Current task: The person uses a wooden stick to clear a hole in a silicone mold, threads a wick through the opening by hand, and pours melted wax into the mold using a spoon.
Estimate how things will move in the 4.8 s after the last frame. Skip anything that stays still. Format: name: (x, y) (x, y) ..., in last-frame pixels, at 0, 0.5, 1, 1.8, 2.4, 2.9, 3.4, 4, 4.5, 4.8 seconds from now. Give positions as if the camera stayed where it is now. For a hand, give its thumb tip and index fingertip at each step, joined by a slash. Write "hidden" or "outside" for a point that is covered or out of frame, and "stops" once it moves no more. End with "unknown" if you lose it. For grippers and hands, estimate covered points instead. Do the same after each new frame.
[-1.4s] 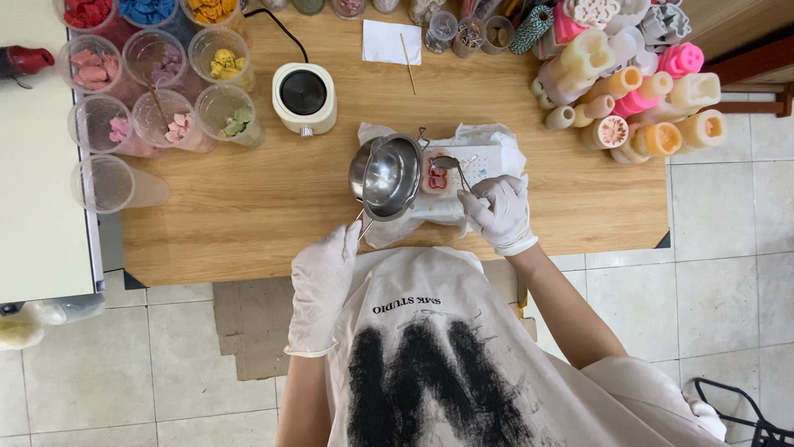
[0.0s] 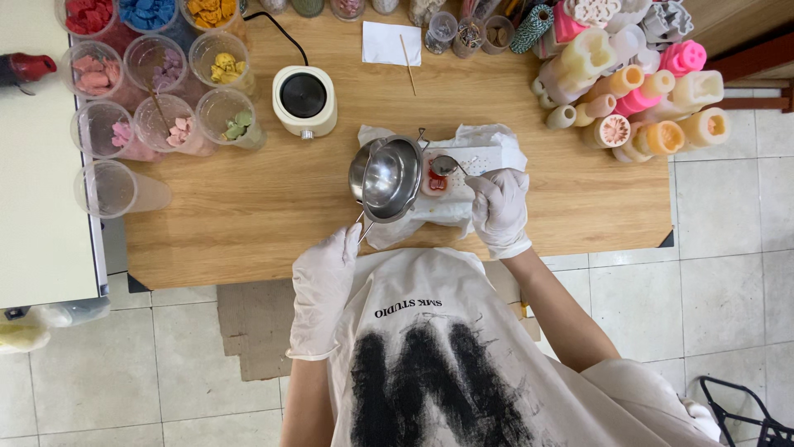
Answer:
small metal spoon: (463, 171) (449, 162) (426, 167) (423, 169) (421, 173) (417, 177) (414, 186) (472, 159) (461, 172) (460, 176)
right hand: (476, 187)/(470, 180) (487, 150)/(471, 158) (433, 169)/(429, 163) (428, 170)/(428, 167) (432, 166)/(426, 167) (430, 167)/(426, 173) (431, 168)/(424, 176) (506, 151)/(492, 157) (469, 199)/(458, 191) (468, 203)/(455, 194)

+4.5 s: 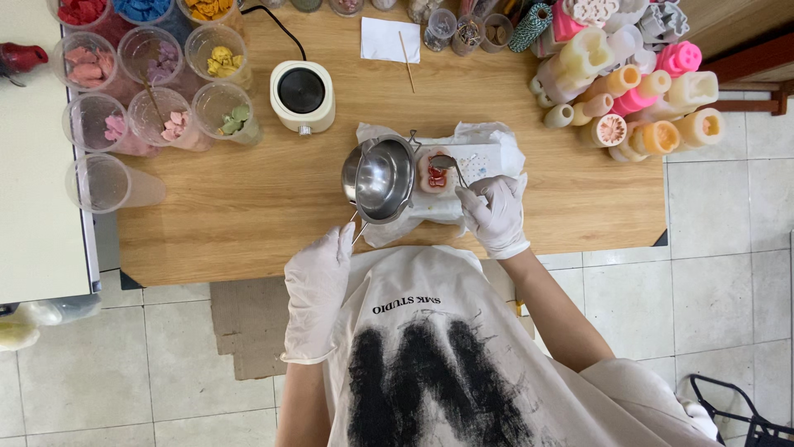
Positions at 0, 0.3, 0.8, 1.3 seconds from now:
stainless steel melting pot with handle: (378, 179) (379, 179) (378, 178) (349, 150)
small metal spoon: (459, 171) (459, 175) (459, 173) (459, 148)
left hand: (350, 229)/(340, 247) (350, 229)/(339, 244) (348, 230)/(342, 238) (324, 203)/(339, 229)
right hand: (467, 198)/(457, 191) (467, 203)/(454, 194) (466, 192)/(457, 183) (493, 148)/(480, 147)

